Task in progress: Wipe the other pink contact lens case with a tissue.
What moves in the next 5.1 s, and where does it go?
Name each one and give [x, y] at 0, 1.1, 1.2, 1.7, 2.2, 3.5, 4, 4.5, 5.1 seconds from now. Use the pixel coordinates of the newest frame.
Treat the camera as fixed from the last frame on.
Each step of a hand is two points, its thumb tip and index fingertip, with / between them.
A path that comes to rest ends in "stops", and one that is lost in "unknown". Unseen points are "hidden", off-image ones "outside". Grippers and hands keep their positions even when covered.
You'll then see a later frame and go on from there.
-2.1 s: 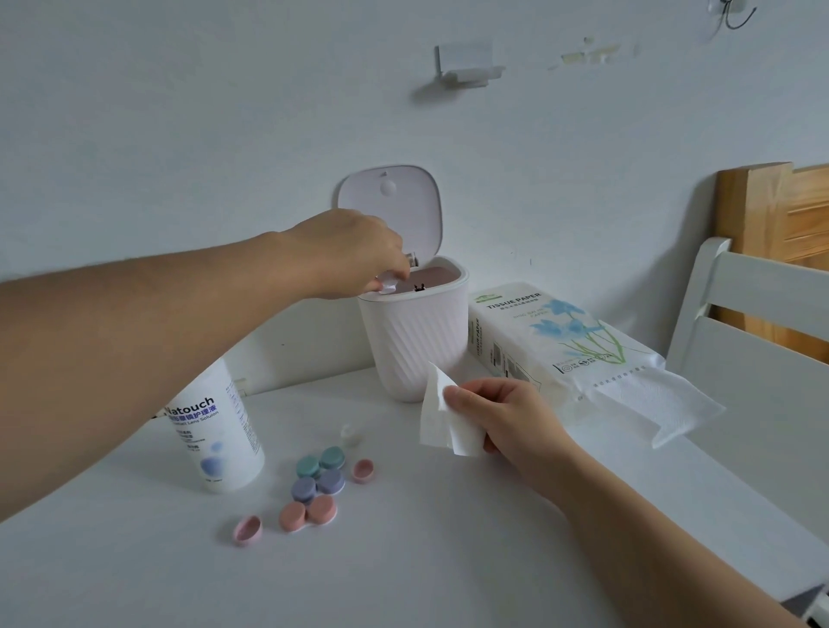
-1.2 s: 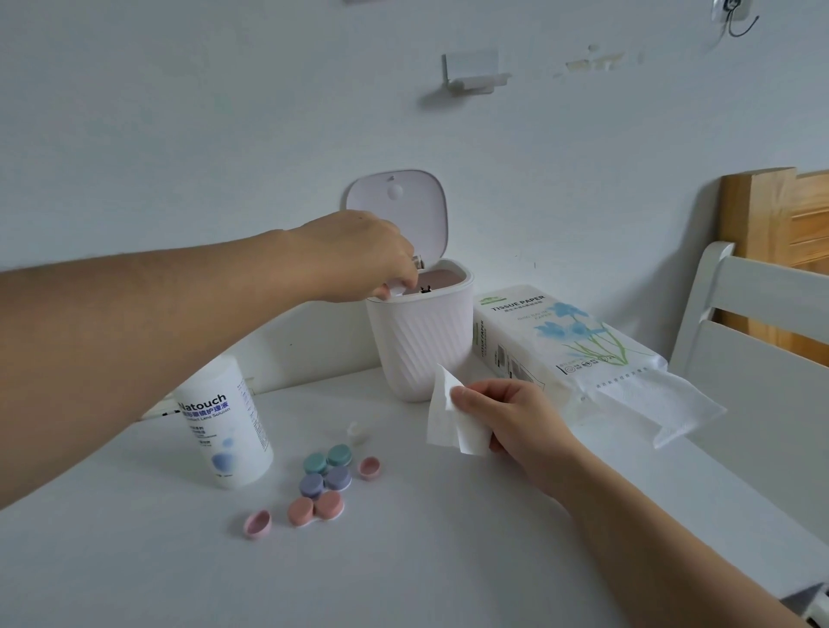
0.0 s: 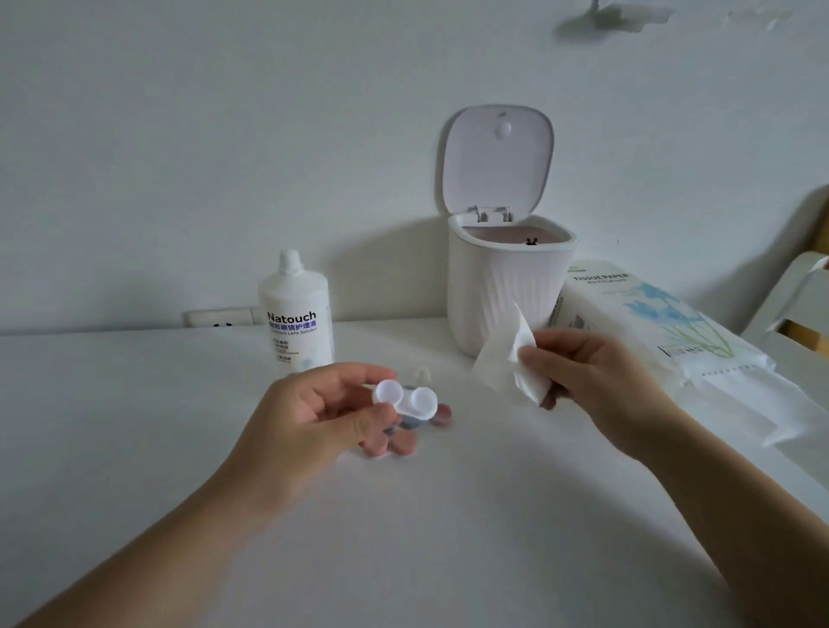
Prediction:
white contact lens case base: [405, 399] [400, 392] [405, 398] [411, 406] [413, 411] [409, 406] [409, 420] [412, 437] [413, 422]
white tissue: [513, 359] [442, 405] [440, 410] [435, 444] [448, 439] [441, 449] [452, 386] [440, 416] [440, 441]
left hand: [389, 415]/[396, 388] [393, 407]/[398, 379] [402, 412]/[403, 382] [405, 419]/[413, 389] [416, 423]/[418, 403] [402, 410]/[418, 386] [405, 415]/[425, 365] [421, 433]/[408, 369] [421, 425]/[404, 368]
right hand: [521, 350]/[507, 351] [460, 390]/[439, 394] [455, 378]/[444, 403] [424, 413]/[414, 428] [434, 407]/[430, 430] [422, 424]/[425, 443] [463, 356]/[440, 389] [452, 367]/[426, 429] [425, 407]/[427, 441]

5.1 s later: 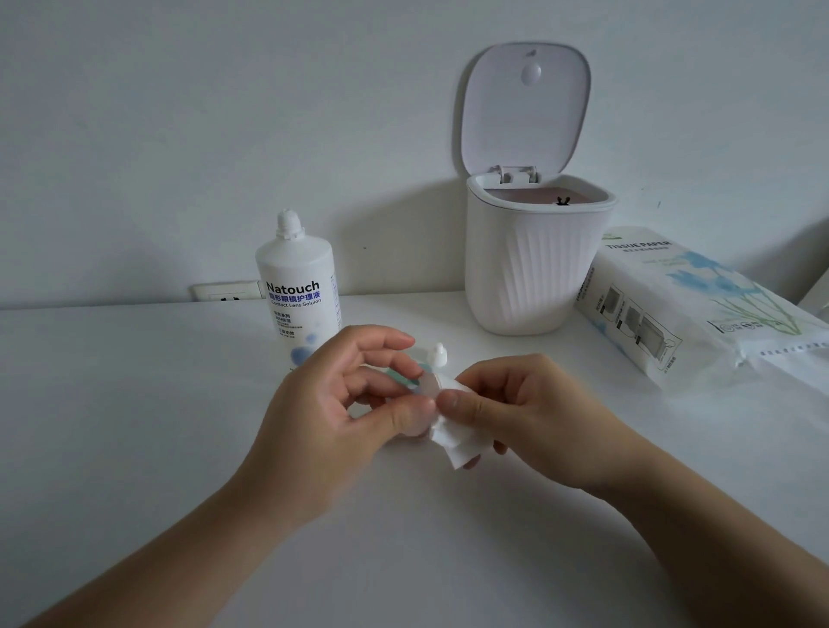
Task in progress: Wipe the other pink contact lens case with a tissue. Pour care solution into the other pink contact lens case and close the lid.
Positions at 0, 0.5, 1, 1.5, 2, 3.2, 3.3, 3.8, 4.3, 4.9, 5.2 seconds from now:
white contact lens case base: [425, 404] [428, 387] [424, 391] [427, 399] [428, 401] [397, 357] [392, 354] [386, 354] [398, 360] [421, 365] [431, 355]
white tissue: [456, 425] [470, 372] [450, 406] [456, 390] [456, 391] [500, 339] [509, 345] [519, 365] hidden hidden hidden
left hand: [434, 407]/[414, 343] [427, 408]/[425, 371] [420, 403]/[427, 375] [433, 421]/[421, 394] [436, 421]/[413, 398] [393, 376]/[382, 359] [389, 372]/[376, 354] [385, 372]/[371, 359] [393, 370]/[382, 357] [380, 362]/[369, 343] [280, 285]/[263, 269]
right hand: [439, 387]/[441, 424] [476, 329]/[462, 380] [441, 393]/[437, 414] [450, 379]/[452, 413] [450, 381]/[452, 417] [512, 330]/[498, 318] [517, 333]/[508, 309] [539, 338]/[529, 328] [419, 371]/[405, 350] [435, 380]/[429, 367] [436, 364]/[441, 366]

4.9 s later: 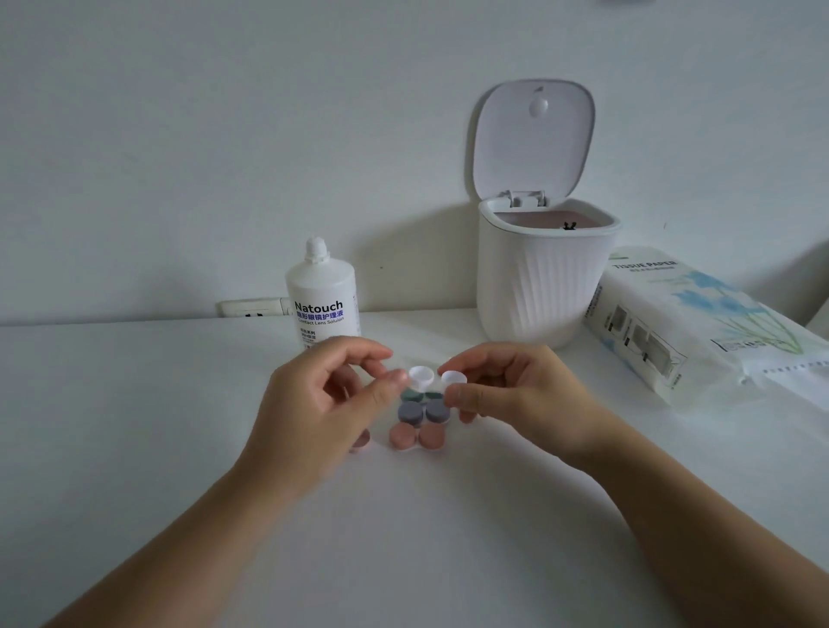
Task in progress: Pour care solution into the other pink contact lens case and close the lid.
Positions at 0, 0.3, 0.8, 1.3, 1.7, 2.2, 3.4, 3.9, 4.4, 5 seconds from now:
white contact lens case base: [437, 379] [446, 371] [444, 376] [442, 371] [432, 354] [432, 370] [434, 380] [432, 387] stops
white care solution bottle: [324, 308] [324, 308] [325, 325] [331, 327] [345, 324] [344, 339] [349, 344] stops
left hand: [399, 376]/[389, 359] [309, 306]/[294, 290] [339, 338]/[322, 310] [353, 355]/[332, 317] [363, 370]/[332, 307] [345, 379]/[334, 313] [324, 362]/[335, 309] [321, 362]/[336, 308] stops
right hand: [449, 394]/[444, 381] [450, 379]/[455, 380] [451, 383]/[452, 382] [451, 383]/[446, 371] [448, 365]/[438, 351] [453, 383]/[438, 359] [449, 388]/[444, 376] [447, 398]/[440, 383] stops

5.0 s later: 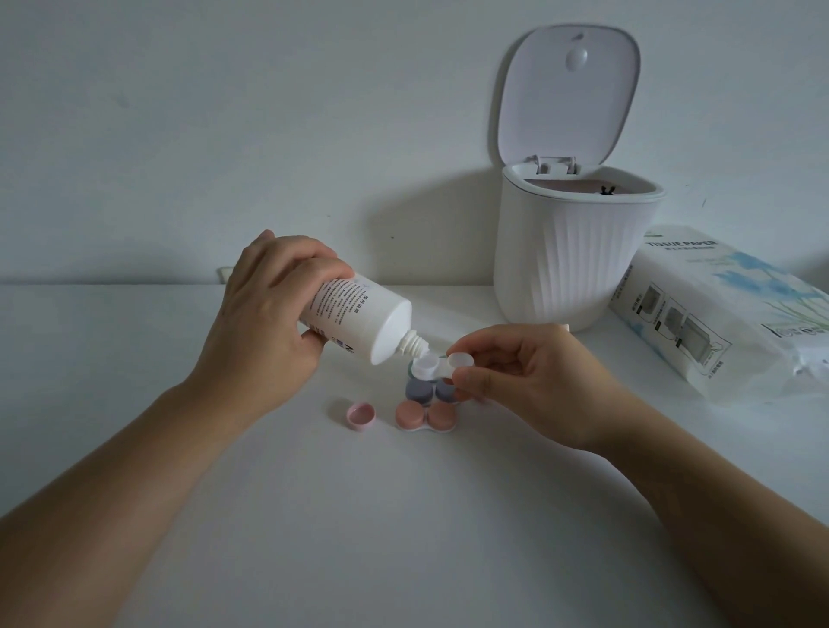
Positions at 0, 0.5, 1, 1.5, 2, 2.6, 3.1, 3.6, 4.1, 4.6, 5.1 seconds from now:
white contact lens case base: [443, 365] [442, 363] [443, 359] [444, 357] [448, 355] [463, 443] [464, 460] [451, 461] [444, 456] [445, 398] [451, 369]
white care solution bottle: [352, 315] [354, 312] [351, 310] [351, 310] [338, 296] [340, 297] [343, 303] [344, 303] [349, 308] [359, 319] [361, 323]
left hand: [320, 329]/[340, 273] [319, 328]/[341, 272] [315, 329]/[336, 273] [319, 327]/[335, 270] [330, 334]/[323, 267] [344, 339]/[325, 264] [349, 348]/[329, 275] [348, 347]/[329, 273] [352, 352]/[338, 280] [349, 359]/[348, 288] [348, 357]/[351, 288]
right hand: [457, 376]/[453, 359] [456, 374]/[452, 357] [457, 370]/[455, 353] [460, 368]/[455, 351] [466, 369]/[464, 352] [479, 455]/[472, 425] [485, 468]/[475, 419] [449, 498]/[466, 455] [440, 485]/[451, 453] [447, 417]/[448, 398] [456, 383]/[451, 364]

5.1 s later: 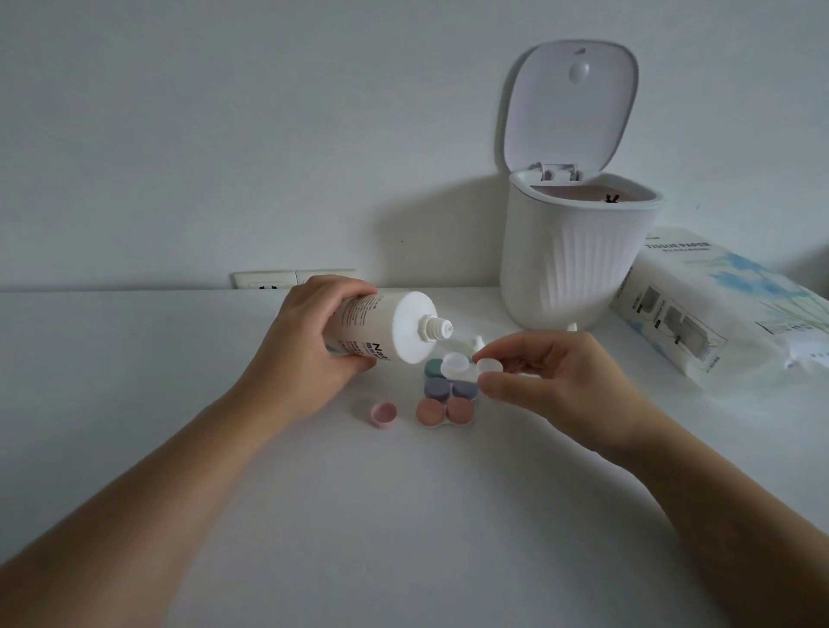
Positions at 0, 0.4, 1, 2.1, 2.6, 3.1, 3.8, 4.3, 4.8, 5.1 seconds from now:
white care solution bottle: [380, 326] [388, 330] [381, 327] [381, 326] [380, 325] [380, 325] [381, 324] [380, 321] [367, 304] [359, 297]
left hand: [367, 358]/[370, 293] [374, 357]/[376, 294] [363, 350]/[373, 292] [354, 347]/[370, 291] [352, 342]/[370, 287] [347, 341]/[367, 288] [339, 334]/[366, 286] [341, 336]/[365, 285] [361, 340]/[355, 274] [364, 337]/[346, 273]
right hand: [476, 382]/[472, 365] [482, 384]/[474, 359] [480, 383]/[479, 372] [477, 385]/[479, 374] [478, 386]/[478, 372] [476, 385]/[476, 370] [475, 385]/[475, 368] [477, 383]/[479, 372] [486, 371]/[480, 358] [490, 370]/[482, 354]

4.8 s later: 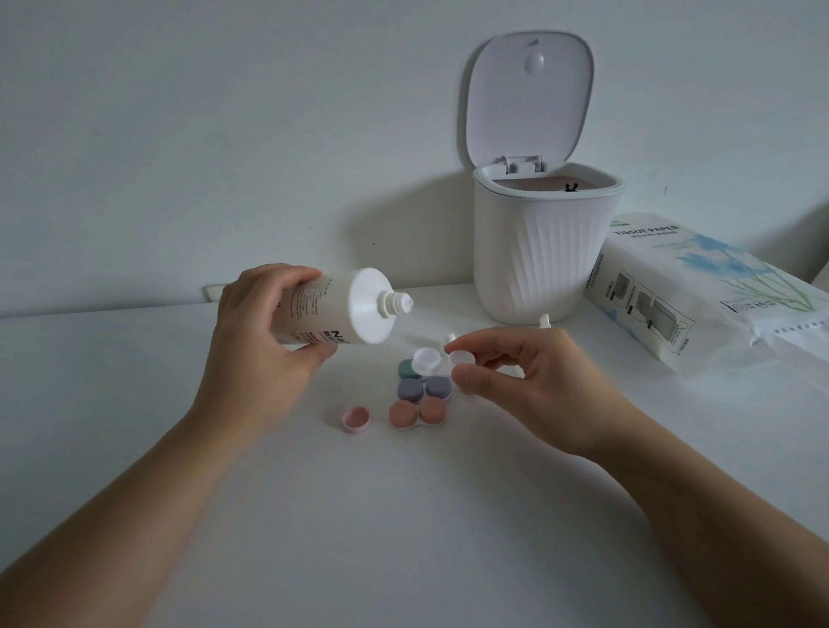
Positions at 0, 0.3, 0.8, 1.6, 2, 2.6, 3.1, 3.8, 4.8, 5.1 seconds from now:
white contact lens case base: [444, 361] [445, 361] [446, 359] [440, 365] [429, 379] [420, 383] [417, 385] [411, 376] stops
white care solution bottle: [334, 308] [325, 302] [316, 290] [299, 284] stops
pink lens case lid: hidden [466, 388] [466, 388] hidden hidden [470, 381] [468, 355] [446, 348] [439, 376] [438, 373]
left hand: [330, 345]/[318, 278] [333, 342]/[308, 278] [345, 334]/[304, 282] [403, 373]/[395, 325] [423, 395]/[425, 375] [413, 394]/[415, 380] [410, 396]/[411, 379] [404, 387]/[404, 364] [415, 392]/[415, 374] [412, 389]/[413, 373]
right hand: [452, 368]/[445, 356] [456, 367]/[447, 351] [458, 366]/[449, 347] [452, 376]/[442, 362] [446, 383]/[430, 366] [454, 392]/[463, 366] [465, 361]/[467, 361] [451, 366]/[437, 329] [424, 413]/[433, 363] [439, 388]/[426, 363]

